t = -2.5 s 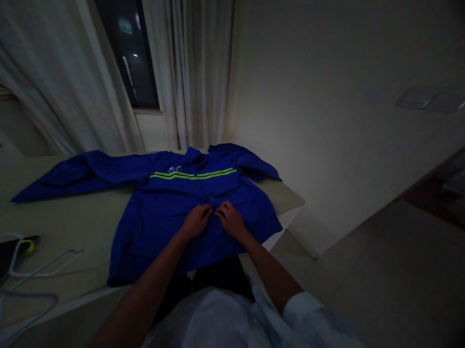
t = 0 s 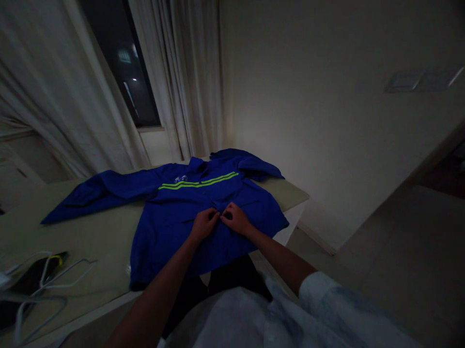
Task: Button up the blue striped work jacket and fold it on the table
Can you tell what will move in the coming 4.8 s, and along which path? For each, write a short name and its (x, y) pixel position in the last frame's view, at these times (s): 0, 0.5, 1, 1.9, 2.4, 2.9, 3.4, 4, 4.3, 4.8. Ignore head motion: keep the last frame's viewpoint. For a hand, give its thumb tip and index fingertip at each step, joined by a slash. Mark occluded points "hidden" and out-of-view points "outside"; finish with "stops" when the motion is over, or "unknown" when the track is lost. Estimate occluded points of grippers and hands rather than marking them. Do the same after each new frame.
left hand: (219, 213)/(219, 218) (219, 213)/(219, 217) (218, 213)/(218, 218) (218, 213)/(218, 218) (217, 212)/(220, 214) (215, 213)/(218, 213) (212, 199)/(212, 199) stops
right hand: (221, 217)/(223, 218) (220, 217)/(223, 218) (221, 216)/(222, 215) (221, 216)/(223, 214) (219, 216)/(223, 213) (220, 200)/(214, 199) (214, 204)/(214, 203) (214, 202)/(212, 203) (215, 201)/(217, 201) (216, 197)/(219, 199)

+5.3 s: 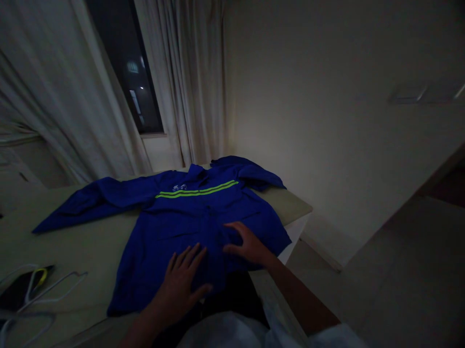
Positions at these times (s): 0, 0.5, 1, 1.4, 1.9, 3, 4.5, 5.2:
left hand: (201, 274)/(205, 248) (192, 287)/(211, 260) (161, 299)/(161, 270) (170, 307)/(161, 272) (190, 265)/(182, 251) (220, 237)/(221, 233) (217, 238)/(221, 235) (216, 237)/(219, 237)
right hand: (224, 248)/(224, 225) (240, 243)/(231, 234) (227, 270)/(221, 260) (210, 248)/(215, 232) (221, 225)/(216, 221) (226, 226)/(229, 227) (223, 230)/(223, 235) (222, 235)/(222, 233)

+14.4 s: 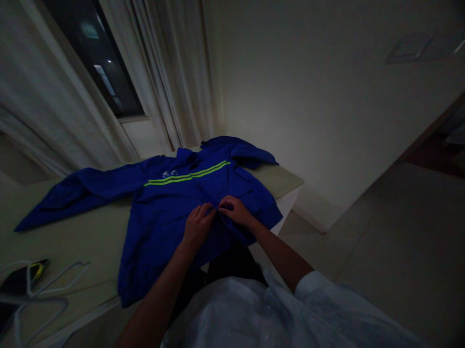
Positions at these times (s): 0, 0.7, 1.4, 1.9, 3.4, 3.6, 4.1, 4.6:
left hand: (211, 215)/(216, 212) (211, 213)/(218, 209) (211, 213)/(215, 212) (214, 214)/(216, 213) (214, 216)/(214, 217) (214, 223)/(215, 224) (207, 216)/(209, 216) (203, 201)/(206, 200)
right hand: (219, 209)/(219, 208) (220, 207)/(219, 209) (220, 208)/(219, 208) (219, 209)/(219, 208) (219, 212)/(217, 211) (216, 209)/(215, 208) (211, 197)/(210, 197) (210, 195)/(209, 197)

